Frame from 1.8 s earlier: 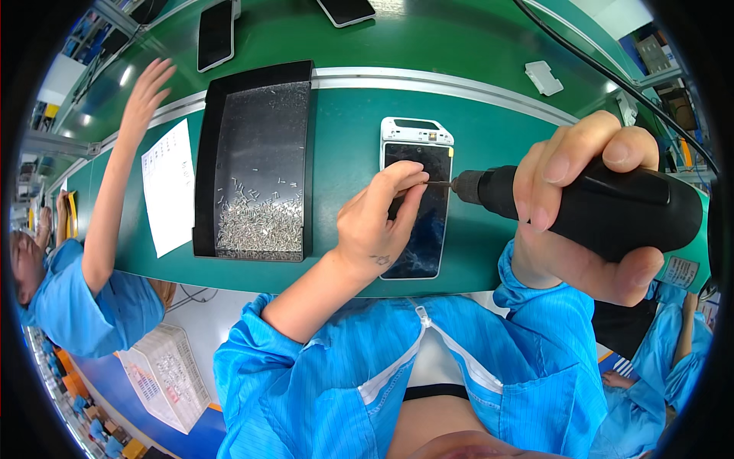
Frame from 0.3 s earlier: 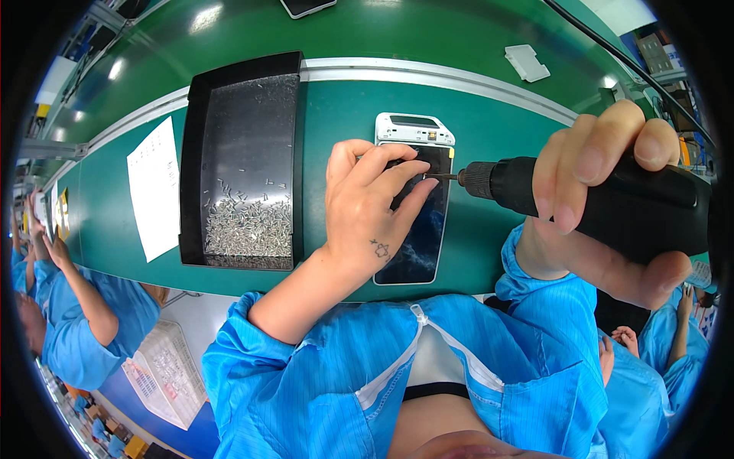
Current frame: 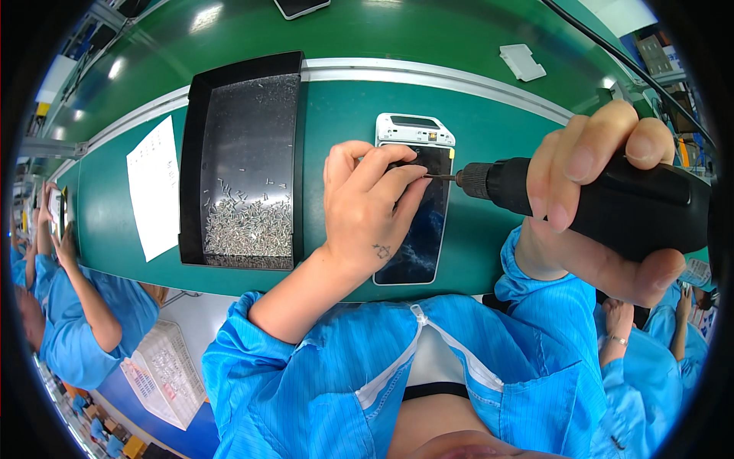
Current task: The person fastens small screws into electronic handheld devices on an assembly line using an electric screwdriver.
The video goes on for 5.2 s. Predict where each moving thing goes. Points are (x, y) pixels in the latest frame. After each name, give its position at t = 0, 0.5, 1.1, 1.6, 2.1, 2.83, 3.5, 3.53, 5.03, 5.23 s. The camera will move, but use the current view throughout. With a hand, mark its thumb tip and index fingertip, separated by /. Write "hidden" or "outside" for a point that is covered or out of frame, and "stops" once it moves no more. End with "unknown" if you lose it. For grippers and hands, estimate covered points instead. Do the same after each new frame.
black and green electric screwdriver: (599, 200) (601, 181) (564, 126) (559, 126) (529, 133) (527, 141) (623, 183) (621, 180) (619, 223) (620, 221)
small silver screw: (427, 176) (430, 157) (411, 122) (411, 121) (379, 130) hidden hidden hidden hidden hidden
left hand: (416, 185)/(419, 170) (412, 207)/(406, 173) (423, 241)/(424, 202) (423, 243)/(427, 203) (428, 243)/(425, 203) (425, 235)/(427, 196) (269, 181)/(269, 168) (270, 182)/(270, 169) (409, 205)/(401, 181) (408, 205)/(401, 181)
right hand: (652, 320)/(647, 153) (656, 296)/(642, 122) (647, 227)/(578, 57) (635, 245)/(561, 62) (587, 270)/(493, 85) (580, 255)/(484, 52) unknown

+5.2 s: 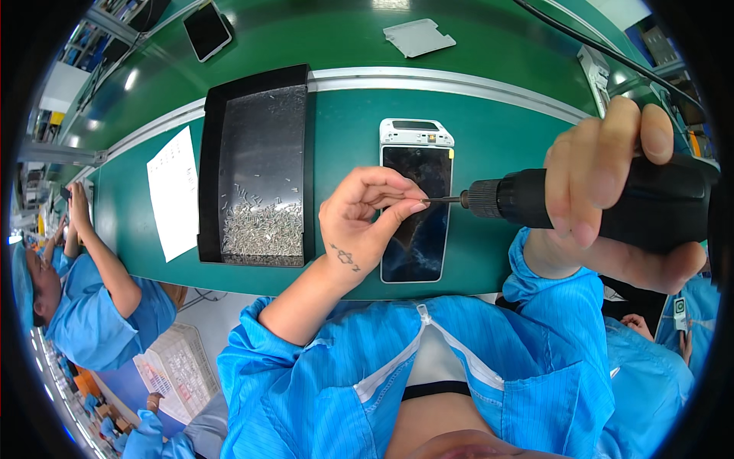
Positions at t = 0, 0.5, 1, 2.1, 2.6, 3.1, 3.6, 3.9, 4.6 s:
black and green electric screwdriver: (606, 203) (596, 193) (533, 116) (459, 111) (453, 117) (430, 112) (563, 135) (596, 150) (623, 238)
small silver screw: (425, 200) (426, 190) (370, 127) (339, 126) (336, 127) (325, 131) hidden hidden hidden
left hand: (411, 204)/(401, 181) (416, 194)/(411, 180) (415, 236)/(421, 205) (422, 238)/(420, 203) (422, 240)/(420, 206) (420, 243)/(419, 205) (299, 177)/(296, 156) (286, 182)/(287, 169) (434, 223)/(418, 201)
right hand: (672, 306)/(658, 153) (664, 319)/(641, 131) (635, 273)/(526, 23) (558, 269)/(417, 58) (533, 271)/(413, 84) (484, 269)/(394, 102) (660, 251)/(610, 54) unknown

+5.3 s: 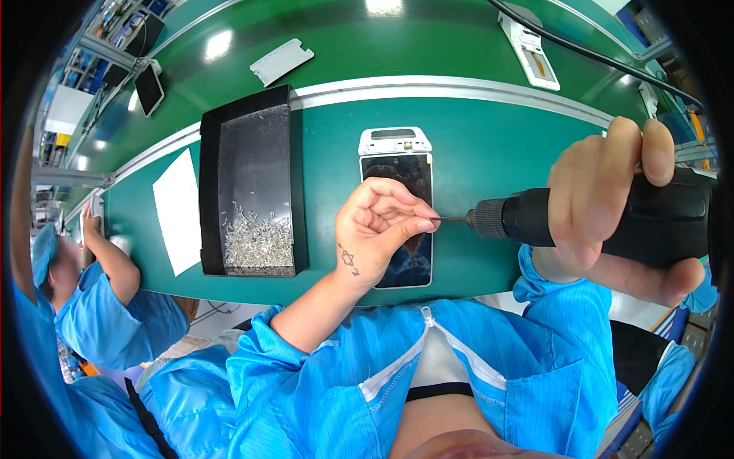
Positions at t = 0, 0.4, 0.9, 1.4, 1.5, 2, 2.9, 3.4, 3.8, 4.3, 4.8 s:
black and green electric screwdriver: (606, 218) (599, 212) (598, 211) (593, 177) (579, 149) (529, 136) (499, 136) (483, 129) (612, 143) (702, 218) (701, 225)
white handheld terminal with black screen: (397, 207) (397, 207) (397, 207) (397, 207) (397, 207) (397, 207) (397, 207) (397, 207) (403, 205) (364, 28) (304, 31)
small silver screw: (435, 219) (434, 203) (436, 196) (424, 161) (420, 141) (401, 131) (381, 134) (378, 135) hidden hidden hidden
left hand: (424, 224)/(407, 200) (426, 207)/(420, 194) (427, 198)/(423, 184) (420, 222)/(417, 189) (422, 231)/(425, 195) (425, 234)/(425, 194) (428, 234)/(423, 197) (428, 238)/(426, 200) (399, 214)/(369, 179) (357, 8)/(345, 22) (425, 6)/outside
right hand: (666, 316)/(657, 173) (642, 343)/(619, 158) (640, 338)/(624, 154) (648, 291)/(599, 104) (641, 271)/(575, 88) (592, 263)/(508, 87) (554, 279)/(476, 106) (533, 269)/(463, 116) (686, 261)/(601, 2) unknown

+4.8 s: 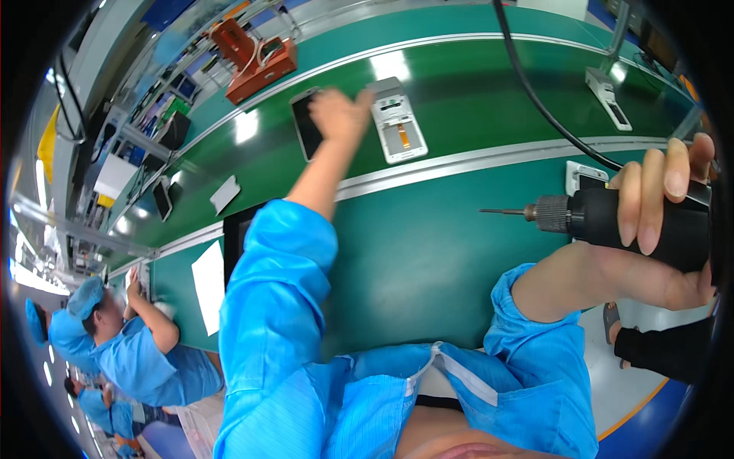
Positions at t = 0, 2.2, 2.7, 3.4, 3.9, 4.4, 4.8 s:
black and green electric screwdriver: (637, 224) hidden hidden (316, 304) (337, 322) (324, 317) (329, 322)
small silver screw: hidden hidden hidden (294, 318) (329, 315) (329, 312) (334, 308)
left hand: (365, 101)/(327, 97) (270, 295)/(270, 293) (254, 291)/(252, 291) (290, 319)/(288, 314) (322, 318)/(318, 288) (324, 315)/(315, 286) (327, 308)/(313, 285)

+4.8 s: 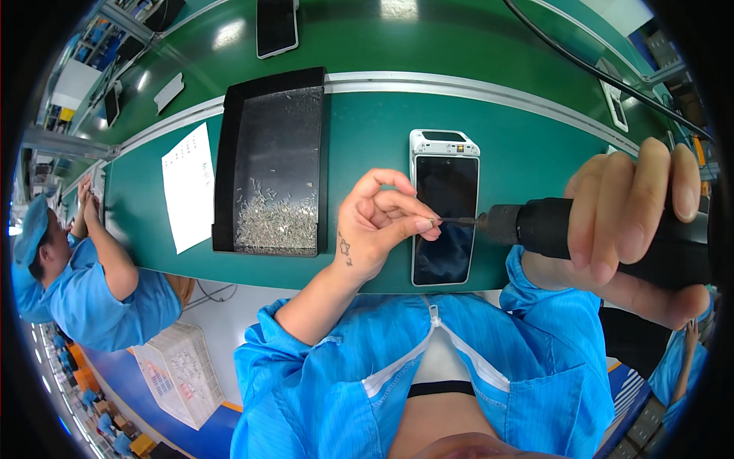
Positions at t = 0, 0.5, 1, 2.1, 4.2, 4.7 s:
black and green electric screwdriver: (606, 235) (603, 234) (602, 226) (608, 212) (607, 220) (573, 142)
small silver screw: (437, 220) (438, 218) (440, 215) (439, 205) (437, 193) (449, 132)
right hand: (675, 331)/(676, 200) (668, 340)/(675, 210) (668, 330)/(665, 191) (671, 311)/(665, 173) (648, 347)/(661, 196) (633, 260)/(592, 98)

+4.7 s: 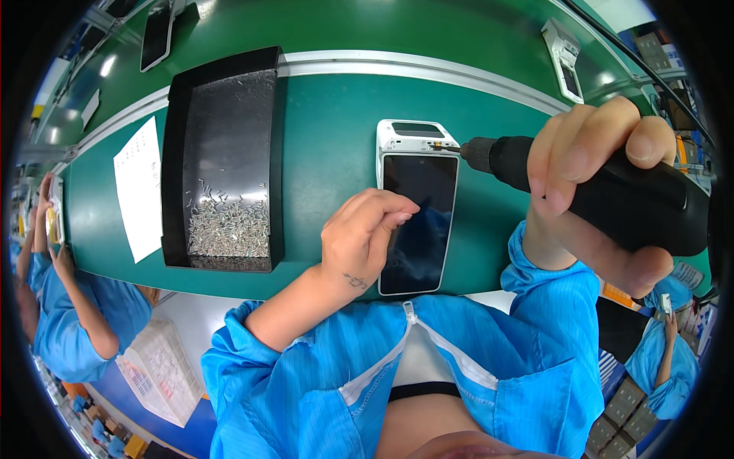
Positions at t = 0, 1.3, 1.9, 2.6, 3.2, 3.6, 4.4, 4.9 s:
black and green electric screwdriver: (602, 186) (573, 194) (579, 194) (570, 189) (562, 173) (610, 211) (615, 275) (611, 274)
small silver screw: (434, 146) (420, 139) (426, 139) (413, 141) (407, 133) hidden hidden hidden
left hand: (398, 211)/(408, 206) (403, 211)/(408, 207) (406, 217)/(413, 203) (408, 220)/(410, 206) (414, 222)/(412, 214) (392, 207)/(399, 195) (406, 205)/(405, 231) (404, 202)/(410, 228)
right hand: (635, 330)/(652, 149) (598, 322)/(601, 177) (600, 327)/(601, 173) (586, 332)/(559, 152) (585, 314)/(549, 160) (635, 333)/(654, 167) (647, 370)/(671, 273) (636, 375)/(667, 279)

